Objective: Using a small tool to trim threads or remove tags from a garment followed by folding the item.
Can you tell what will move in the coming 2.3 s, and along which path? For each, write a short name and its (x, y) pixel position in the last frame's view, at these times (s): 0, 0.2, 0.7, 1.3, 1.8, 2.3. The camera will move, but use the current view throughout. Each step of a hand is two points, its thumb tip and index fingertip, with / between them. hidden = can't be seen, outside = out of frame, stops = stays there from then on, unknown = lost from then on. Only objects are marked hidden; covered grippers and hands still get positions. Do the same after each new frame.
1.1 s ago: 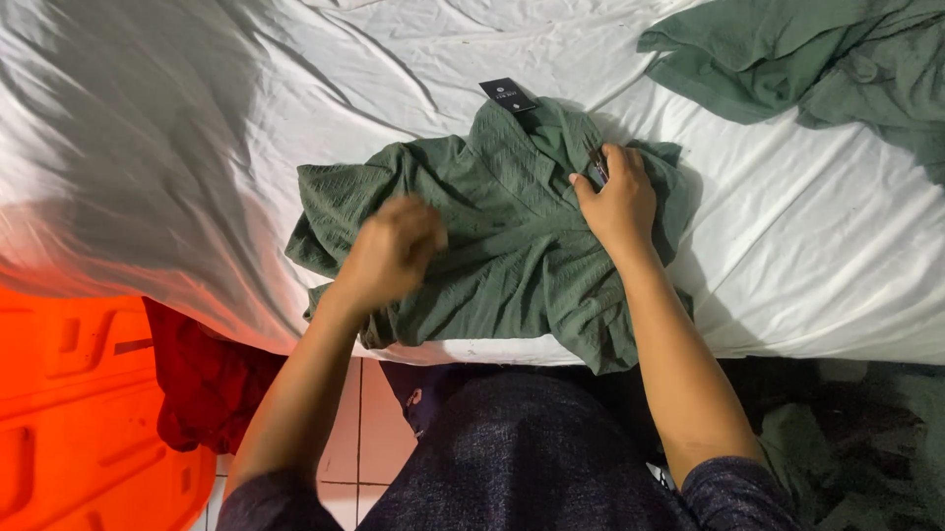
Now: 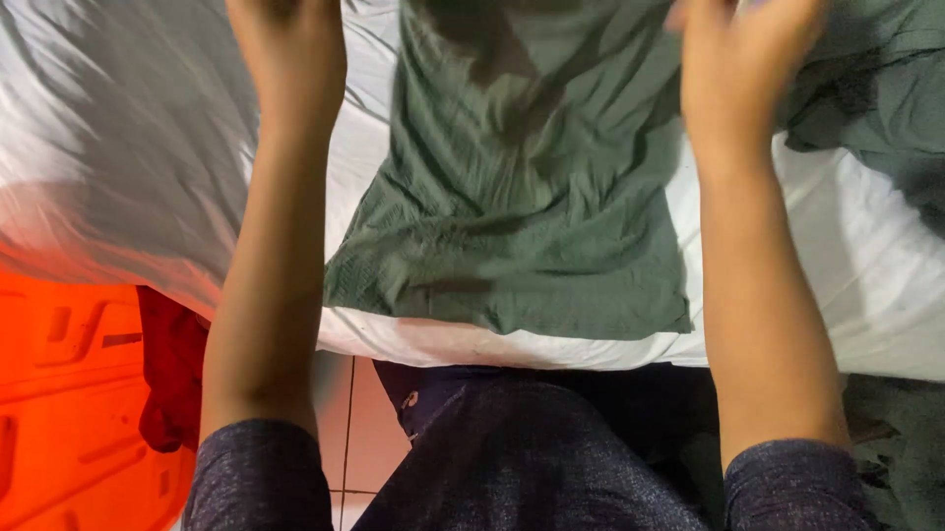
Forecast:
green collared shirt with black tag: (524, 162) (498, 211) (498, 207) (508, 206) stops
small dark thread snips: (614, 211) (617, 220) (583, 224) (632, 263) (568, 296) (581, 296)
left hand: outside (352, 183)/(350, 188) (421, 234)/(425, 201) (468, 248)/(460, 213) (442, 232)/(448, 224) (453, 176)/(452, 177)
right hand: (674, 9)/outside (606, 210)/(608, 198) (582, 220)/(580, 207) (613, 248)/(629, 243) (546, 293)/(559, 283) (559, 297)/(560, 266)

